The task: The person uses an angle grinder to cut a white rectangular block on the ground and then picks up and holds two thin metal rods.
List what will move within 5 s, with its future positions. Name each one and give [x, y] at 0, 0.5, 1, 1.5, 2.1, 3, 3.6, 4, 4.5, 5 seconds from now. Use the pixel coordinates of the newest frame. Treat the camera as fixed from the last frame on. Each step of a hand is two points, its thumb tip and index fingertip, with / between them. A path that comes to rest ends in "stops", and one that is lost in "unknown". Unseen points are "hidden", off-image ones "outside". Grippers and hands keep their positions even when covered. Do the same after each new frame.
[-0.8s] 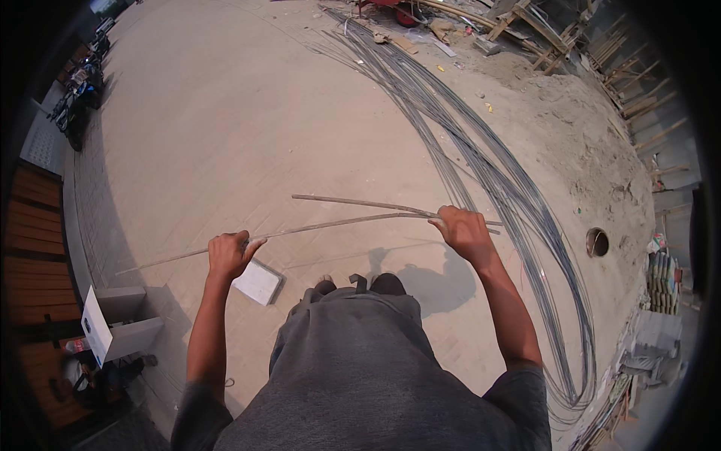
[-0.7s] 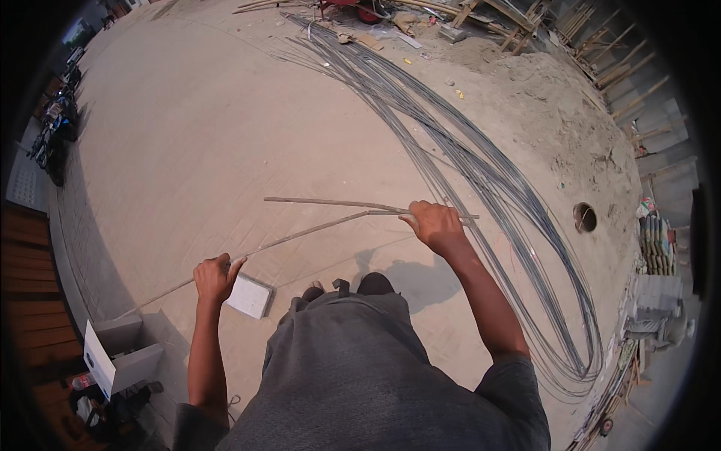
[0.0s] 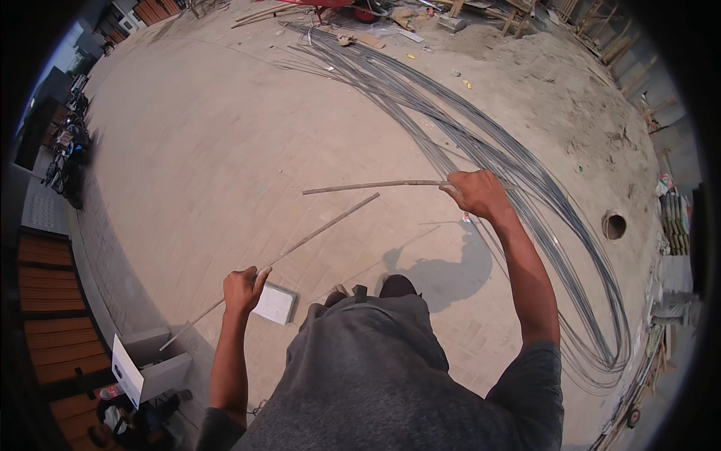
long thin metal rod: [270, 266] [246, 230] [221, 298] [198, 362] [257, 420] [408, 410] [528, 381] [541, 404] [547, 428] outside
bunch of short metal rods: [408, 183] [388, 215] [315, 241] [197, 274] [205, 372] [363, 446] outside [427, 443] outside outside
left hand: [268, 270]/[252, 284] [251, 237]/[247, 247] [221, 309]/[233, 318] [205, 369]/[214, 368] [236, 396]/[249, 404] [406, 413]/[415, 396] [520, 393]/[523, 381] [538, 405]/[537, 399] [549, 432]/[546, 429] outside
right hand: [442, 186]/[457, 187] [419, 213]/[430, 210] [356, 241]/[367, 239] [227, 286]/[241, 279] [196, 346]/[191, 335] [354, 430]/[341, 422] [370, 449]/[357, 444] [417, 444]/[406, 439] outside outside

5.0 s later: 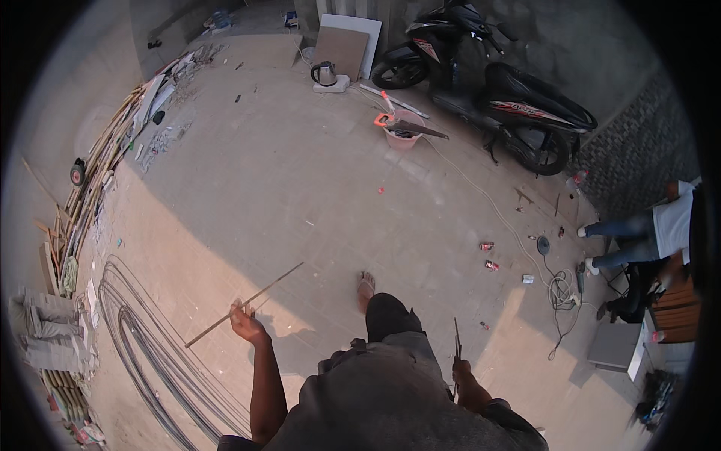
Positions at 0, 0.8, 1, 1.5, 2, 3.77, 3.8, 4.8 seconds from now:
long thin metal rod: [244, 304] [273, 77] [286, 49] [340, 28] [385, 35] [269, 121] [263, 128] [126, 332]
bunch of short metal rods: [457, 347] [416, 191] [390, 172] [407, 118] [372, 111] [233, 124] [227, 130] [112, 315]
left hand: [232, 306]/[234, 301] [266, 73]/[270, 78] [283, 45]/[287, 48] [341, 25]/[344, 28] [387, 31]/[390, 36] [277, 120]/[277, 124] [270, 126]/[270, 131] [124, 328]/[130, 333]
right hand: [454, 353]/[451, 365] [410, 201]/[409, 208] [386, 179]/[383, 183] [398, 122]/[392, 120] [358, 108]/[348, 105] [230, 111]/[232, 115] [225, 116]/[227, 119] [113, 310]/[117, 307]

